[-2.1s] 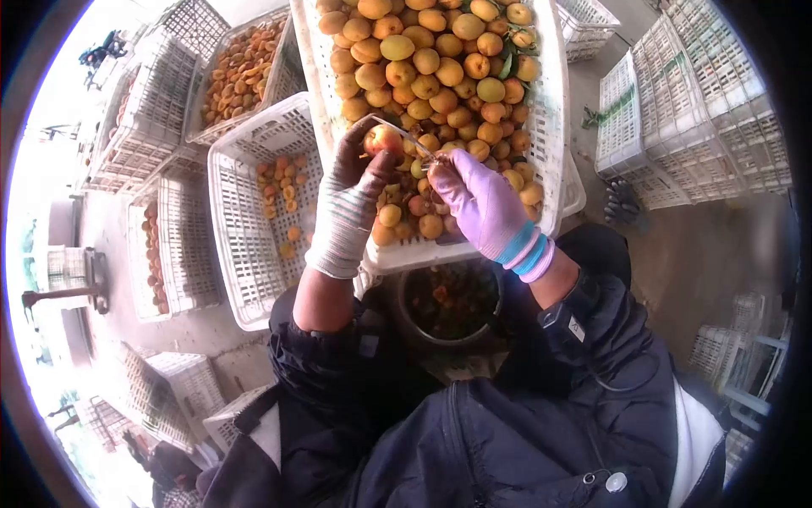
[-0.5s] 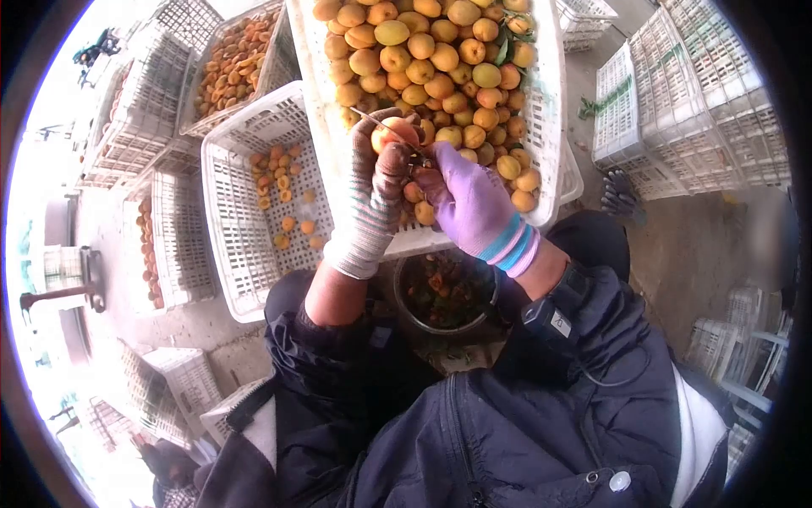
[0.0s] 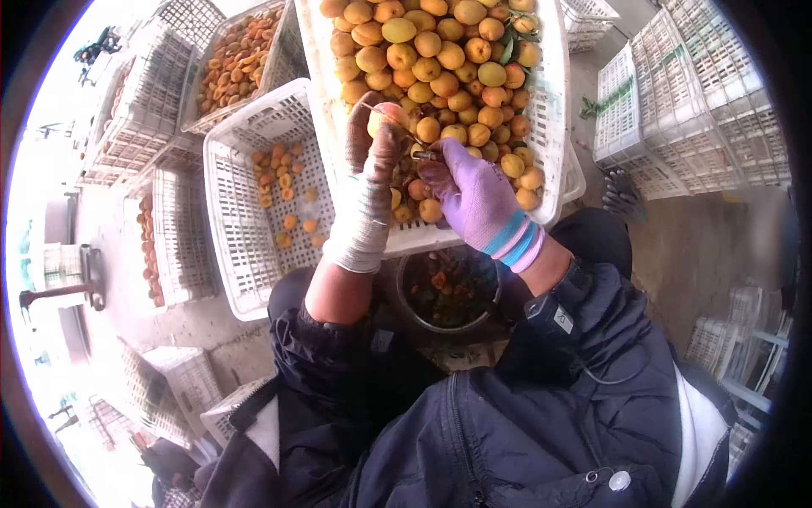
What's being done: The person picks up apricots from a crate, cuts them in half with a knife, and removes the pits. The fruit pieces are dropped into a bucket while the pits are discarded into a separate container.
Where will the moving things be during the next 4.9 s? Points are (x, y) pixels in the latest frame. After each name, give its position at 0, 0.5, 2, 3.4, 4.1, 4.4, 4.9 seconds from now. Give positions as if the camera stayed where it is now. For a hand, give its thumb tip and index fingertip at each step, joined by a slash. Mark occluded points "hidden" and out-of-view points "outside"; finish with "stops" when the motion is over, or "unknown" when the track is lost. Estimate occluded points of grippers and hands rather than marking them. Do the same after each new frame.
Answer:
curved knife with red handle: (420, 150) (423, 154) (449, 123) (460, 131) (477, 118) (494, 103) (464, 123)
red-blushed apricot: (388, 123) (401, 129) (417, 160) (432, 178) (446, 162) (371, 171) (376, 178)
left hand: (384, 115)/(384, 94) (393, 123)/(407, 106) (394, 120)/(427, 121) (440, 151)/(439, 130) (458, 166)/(448, 141) (350, 107)/(373, 117) (375, 144)/(381, 146)
right hand: (428, 165)/(437, 151) (433, 177)/(441, 155) (437, 134)/(427, 125) (437, 158)/(430, 137) (469, 118)/(450, 139) (479, 109)/(464, 117) (458, 141)/(439, 132)

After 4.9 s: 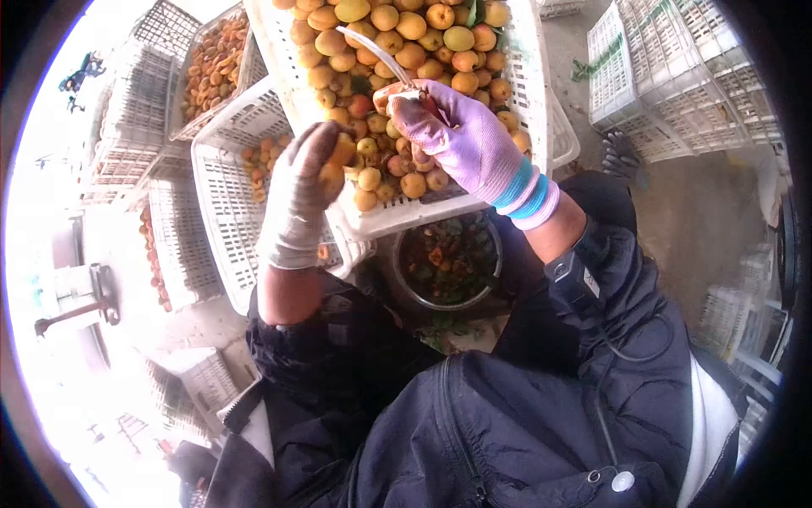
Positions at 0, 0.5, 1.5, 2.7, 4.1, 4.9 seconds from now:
curved knife with red handle: (410, 89) (475, 59) (385, 119) (390, 133) (409, 101) (430, 75)
yellow-orange apricot: hidden hidden (344, 112) (352, 109) (381, 120) (380, 127)
left hand: (329, 125)/(340, 126) (377, 162)/(367, 145) (347, 110)/(337, 80) (375, 107)/(352, 73) (378, 115)/(379, 93) (335, 102)/(379, 93)
right hand: (401, 107)/(389, 102) (464, 61)/(444, 83) (386, 129)/(394, 111) (392, 140)/(404, 130) (393, 117)/(404, 106) (420, 95)/(399, 95)

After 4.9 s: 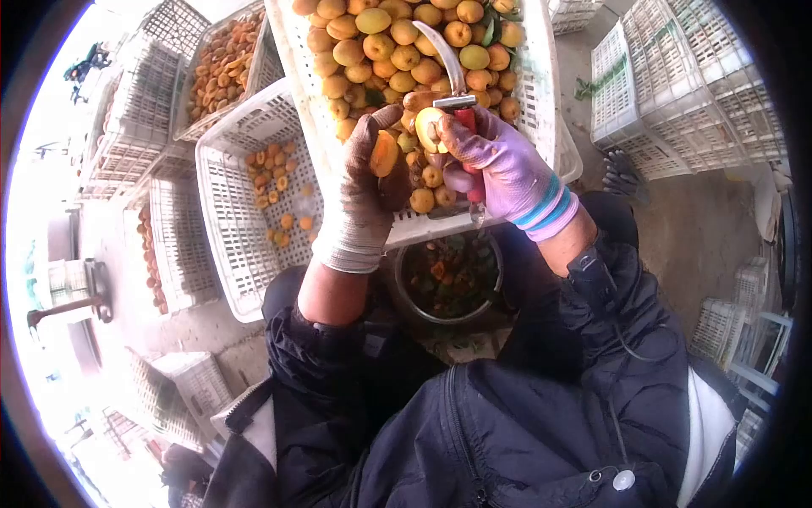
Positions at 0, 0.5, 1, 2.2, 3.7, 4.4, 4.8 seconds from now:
curved knife with red handle: (457, 97) (450, 113) (479, 90) (447, 116) (410, 149) (390, 158) (451, 213)
yellow-orange apricot: (403, 144) (411, 172) (445, 116) hidden hidden hidden hidden
yellow apricot: hidden hidden hidden (410, 158) (378, 131) (366, 129) (427, 189)
left hand: (360, 115)/(401, 109) (389, 121)/(422, 139) (439, 151)/(422, 156) (429, 174)/(412, 132) (373, 125)/(375, 105) (350, 128)/(359, 98) (439, 193)/(423, 152)
right hand: (448, 116)/(423, 113) (439, 133)/(417, 122) (455, 105)/(442, 102) (450, 127)/(442, 131) (405, 156)/(423, 156) (411, 169)/(422, 158) (462, 227)/(474, 216)

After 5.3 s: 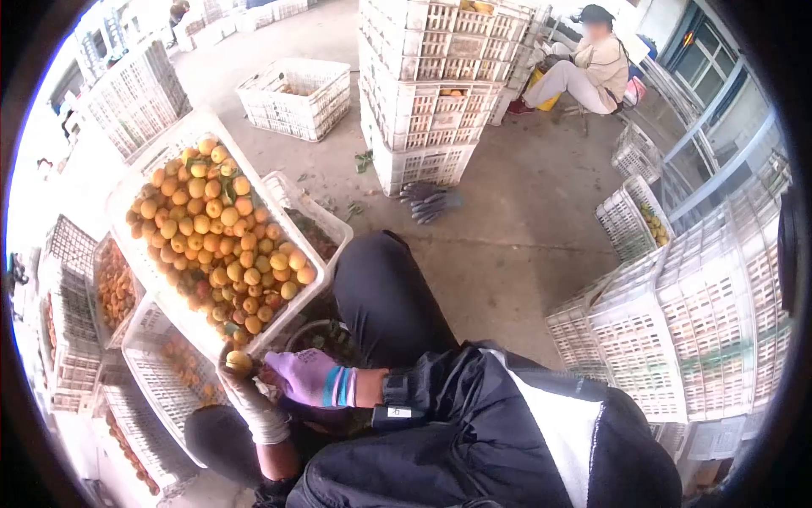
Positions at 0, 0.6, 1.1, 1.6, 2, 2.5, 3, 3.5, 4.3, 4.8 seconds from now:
curved knife with red handle: (258, 371) (281, 365) (286, 350) (272, 342) (266, 358) (275, 341) (277, 302) (286, 301) stops
yellow apricot: (239, 363) (252, 369) (233, 369) (270, 359) (271, 363) (272, 367) (272, 369) (282, 368) (276, 363) (270, 365)
left hand: (227, 359)/(226, 339) (241, 370)/(243, 346) (216, 369)/(224, 347) (265, 360)/(251, 342) (257, 355)/(277, 345) (239, 360)/(264, 341) (244, 361)/(273, 349) (256, 355)/(281, 348) (257, 361)/(277, 345) (245, 358)/(270, 347)
right hand: (271, 371)/(274, 360) (290, 374)/(278, 366) (282, 365)/(287, 356) (270, 350)/(271, 350) (264, 369)/(270, 359) (273, 349)/(272, 352) (261, 308)/(263, 308) (263, 290)/(277, 316) (264, 289)/(278, 312) (274, 285)/(288, 308)

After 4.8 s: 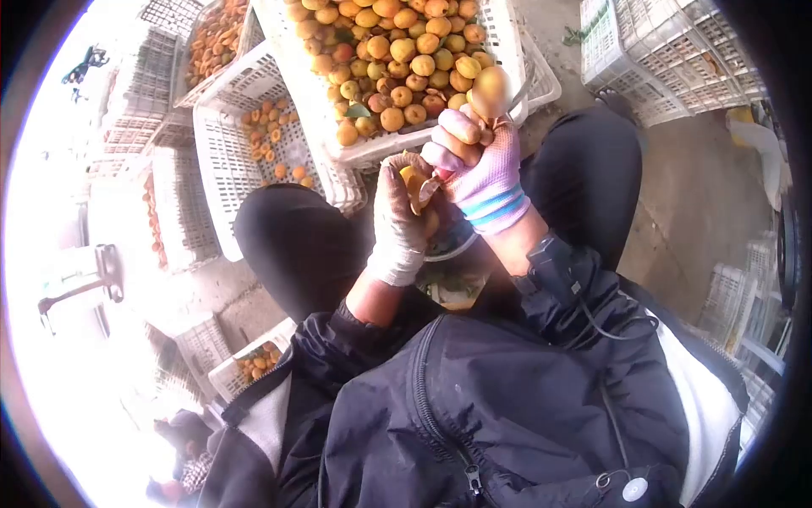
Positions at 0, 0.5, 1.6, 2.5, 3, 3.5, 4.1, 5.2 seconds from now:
curved knife with red handle: (506, 114) (417, 182) (441, 141) (452, 135) (420, 181) (436, 173) (433, 169) (435, 197)
yellow apricot: (415, 185) (400, 176) hidden hidden hidden hidden hidden hidden
orange apricot: hidden hidden hidden (416, 164) (388, 160) (396, 165) (399, 160) (329, 172)
left hand: (387, 160)/(424, 159) (382, 159)/(422, 164) (321, 69)/(314, 34) (413, 162)/(407, 137) (397, 166)/(383, 129) (408, 176)/(388, 138) (415, 170)/(385, 130) (295, 173)/(350, 147)
right hand: (492, 85)/(496, 127) (426, 188)/(415, 153) (430, 161)/(437, 143) (457, 142)/(440, 153) (421, 189)/(428, 179) (426, 184)/(431, 176) (426, 181)/(432, 170) (437, 213)/(442, 199)

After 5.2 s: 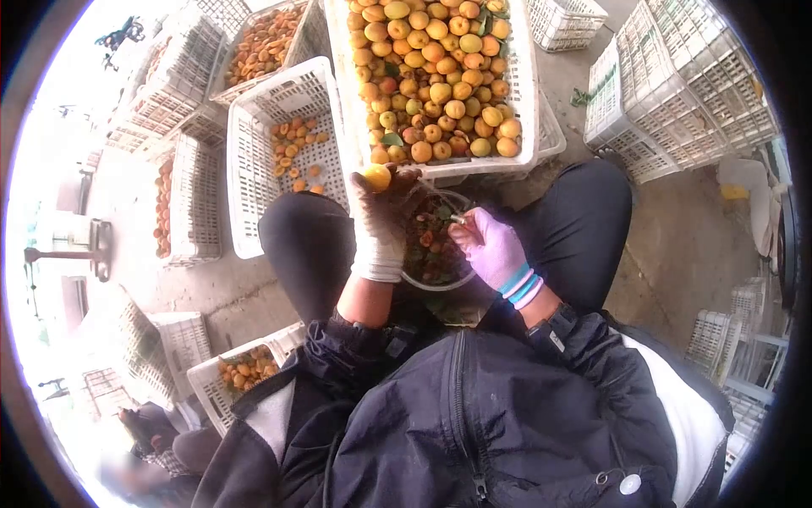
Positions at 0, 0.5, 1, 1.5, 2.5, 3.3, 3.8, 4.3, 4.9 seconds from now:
curved knife with red handle: (458, 217) (451, 186) (461, 172) (455, 187) (491, 166) (483, 158) (523, 172) (537, 168) (535, 170)
orange apricot: (376, 178) (438, 196) (434, 206) (446, 204) (469, 200) (453, 210) (430, 214) (435, 208) (448, 206)
left hand: (347, 171)/(397, 162) (425, 185)/(437, 169) (421, 176)/(454, 185) (436, 184)/(442, 176) (321, 152)/(364, 144) (450, 192)/(458, 195) (422, 189)/(448, 198) (417, 186)/(441, 192) (438, 190)/(452, 185)
right hand: (458, 231)/(464, 220) (442, 195)/(452, 191) (465, 175)/(454, 185) (440, 188)/(457, 195) (492, 163)/(464, 177) (474, 164)/(473, 162) (499, 147)/(482, 164) (520, 136)/(504, 163) (524, 139)/(513, 172)

